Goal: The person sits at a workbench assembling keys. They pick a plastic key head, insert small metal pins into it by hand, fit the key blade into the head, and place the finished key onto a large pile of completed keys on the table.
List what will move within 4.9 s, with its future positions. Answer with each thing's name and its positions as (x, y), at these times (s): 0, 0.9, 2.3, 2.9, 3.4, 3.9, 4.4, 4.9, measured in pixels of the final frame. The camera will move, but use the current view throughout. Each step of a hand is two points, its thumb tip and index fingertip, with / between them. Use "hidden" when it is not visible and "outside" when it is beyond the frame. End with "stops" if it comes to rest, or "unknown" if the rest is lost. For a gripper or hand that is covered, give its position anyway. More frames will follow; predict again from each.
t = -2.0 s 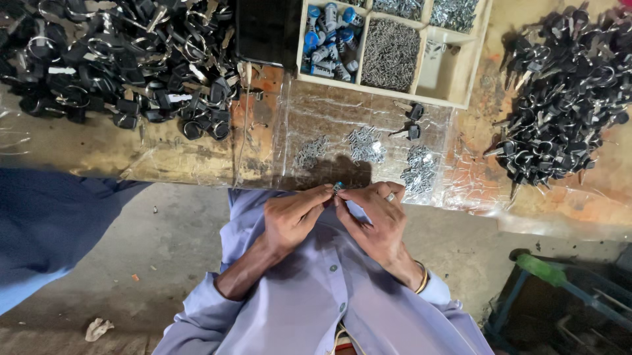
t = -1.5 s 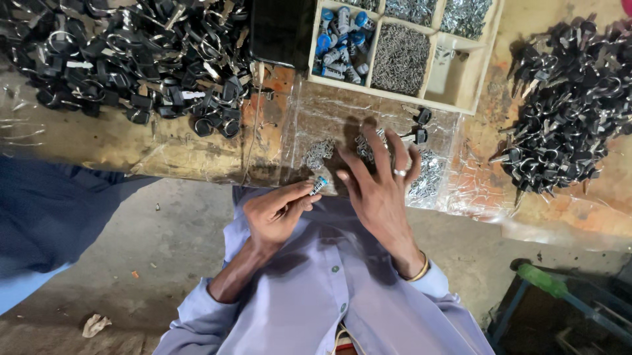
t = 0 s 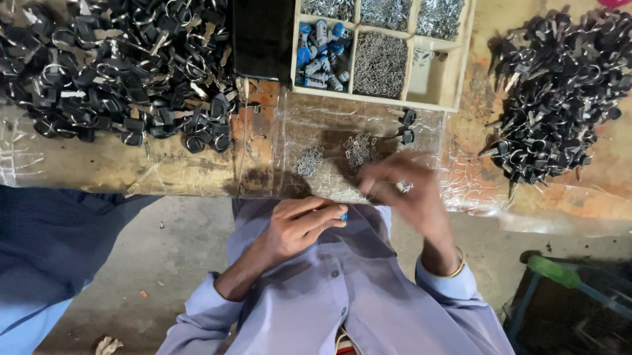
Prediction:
blue-capped metal lock cylinder: (341, 215) (334, 196) (341, 202) (335, 205) hidden hidden hidden hidden
black-headed keys on a ring: (406, 126) (453, 180) (356, 197) (353, 203) hidden hidden hidden hidden
left hand: (340, 221)/(342, 207) (328, 200)/(331, 187) (332, 203)/(300, 199) (331, 210)/(294, 205) (310, 211)/(291, 209) (128, 259)/(72, 261) (133, 154)/(94, 154) (150, 126)/(114, 123)
right hand: (369, 184)/(365, 176) (463, 176)/(467, 166) (357, 206)/(355, 198) (354, 217)/(348, 210) outside (507, 101)/(511, 91) (500, 139)/(506, 128) (512, 109)/(517, 96)

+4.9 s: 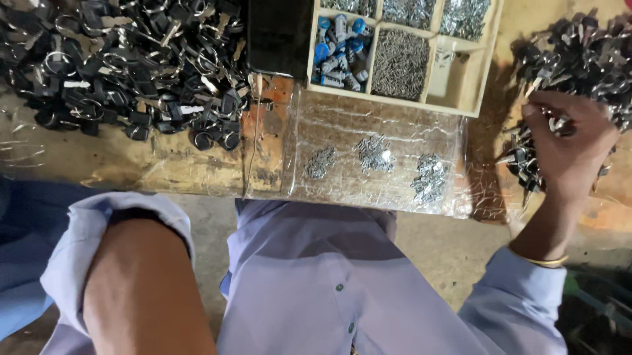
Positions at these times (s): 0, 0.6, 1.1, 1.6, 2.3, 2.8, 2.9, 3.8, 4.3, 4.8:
blue-capped metal lock cylinder: hidden hidden hidden hidden hidden (365, 63) (374, 60) (386, 72) (383, 80) (384, 79)
left hand: (156, 121)/(119, 117) (172, 131)/(136, 124) (182, 153)/(138, 145) (273, 349)/outside (351, 89)/(349, 64) (369, 62)/(362, 51) (370, 56)/(368, 44) (380, 84)/(383, 61) (383, 90)/(378, 71) (386, 89)/(380, 73)
right hand: (531, 115)/(537, 102) (555, 40)/(564, 29) (533, 44)/(536, 30) (573, 55)/(565, 57) (421, 142)/(420, 130) (393, 79)/(394, 58) (382, 73)/(383, 46) (407, 72)/(416, 63) (398, 84)/(395, 70) (400, 79)/(396, 66)

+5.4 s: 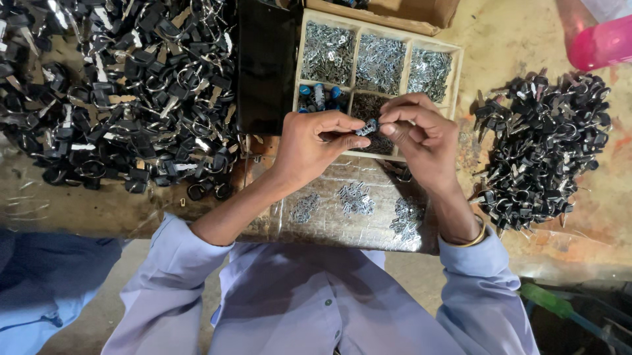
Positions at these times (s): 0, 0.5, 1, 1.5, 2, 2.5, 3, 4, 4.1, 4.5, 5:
right hand: (380, 130)/(379, 119) (377, 131)/(377, 122) (374, 137)/(367, 127) (373, 142)/(369, 127) (387, 126)/(387, 114) (389, 123)/(392, 112) (371, 139)/(369, 131) (382, 120)/(387, 115) (378, 123)/(382, 117) (372, 131)/(371, 121) (381, 125)/(381, 117)

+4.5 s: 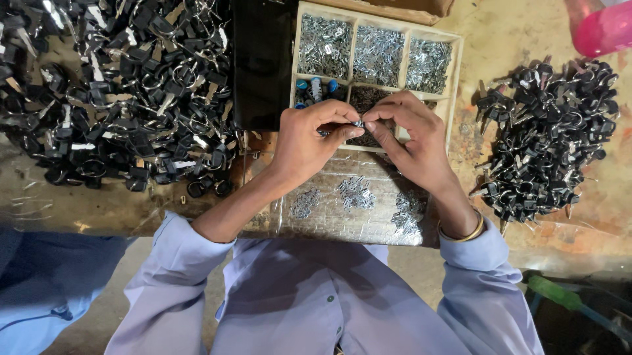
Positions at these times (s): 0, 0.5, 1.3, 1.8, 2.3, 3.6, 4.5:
blue-capped metal lock cylinder: (358, 123) (365, 120) (363, 121) (365, 120) (365, 121) (366, 121) (323, 239)
left hand: (359, 131)/(355, 118) (357, 128)/(352, 120) (359, 128)/(356, 120) (359, 128)/(353, 121) (358, 129)/(355, 122) (359, 129)/(352, 119) (318, 248)/(315, 232)
right hand: (371, 124)/(371, 115) (381, 118)/(381, 110) (377, 121)/(371, 109) (383, 110)/(389, 107) (377, 119)/(378, 109) (404, 181)/(417, 175) (364, 254)/(364, 247)

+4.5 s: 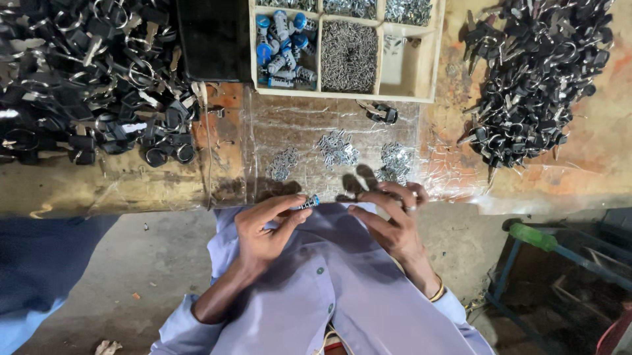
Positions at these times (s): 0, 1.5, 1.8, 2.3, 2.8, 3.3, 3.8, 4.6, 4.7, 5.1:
blue-capped metal lock cylinder: (309, 202) (289, 193) (291, 193) (308, 193) (314, 192) (292, 192) (306, 193) stops
left hand: (304, 212)/(300, 196) (288, 205)/(278, 191) (289, 205)/(281, 190) (304, 206)/(299, 191) (307, 204)/(304, 190) (288, 204)/(282, 191) (302, 205)/(296, 191) (307, 203)/(304, 190) stops
right hand: (352, 215)/(352, 207) (307, 201)/(315, 164) (306, 190)/(316, 148) (338, 204)/(333, 196) (322, 200)/(328, 190) (308, 163)/(309, 144) (333, 204)/(334, 194) (323, 196)/(326, 186) (329, 194)/(335, 178) (337, 203)/(335, 195)

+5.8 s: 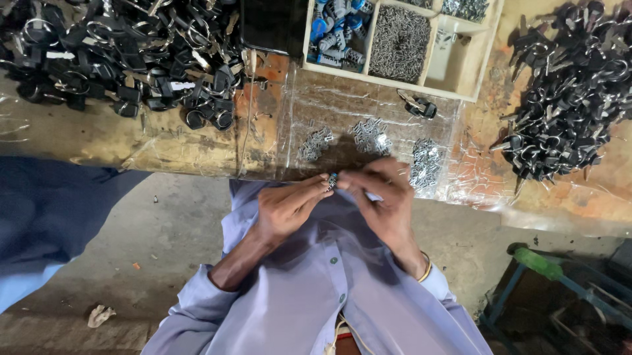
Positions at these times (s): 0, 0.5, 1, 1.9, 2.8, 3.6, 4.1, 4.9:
blue-capped metal lock cylinder: (332, 181) (323, 178) (323, 177) (278, 174) (319, 175) (324, 177) (339, 195) (339, 185)
black-headed keys on a ring: (419, 106) (419, 106) (419, 106) (419, 106) (419, 106) (419, 106) (419, 106) (416, 179)
left hand: (324, 192)/(323, 182) (315, 189)/(313, 176) (315, 187)/(313, 174) (276, 181)/(267, 172) (313, 186)/(309, 174) (319, 188)/(313, 174) (333, 209)/(335, 196) (330, 186)/(337, 176)
right hand: (344, 182)/(349, 169) (345, 197)/(350, 184) (336, 187)/(340, 181) (297, 173)/(294, 149) (347, 184)/(344, 170) (333, 186)/(340, 183) (337, 205)/(348, 190) (407, 184)/(414, 171)

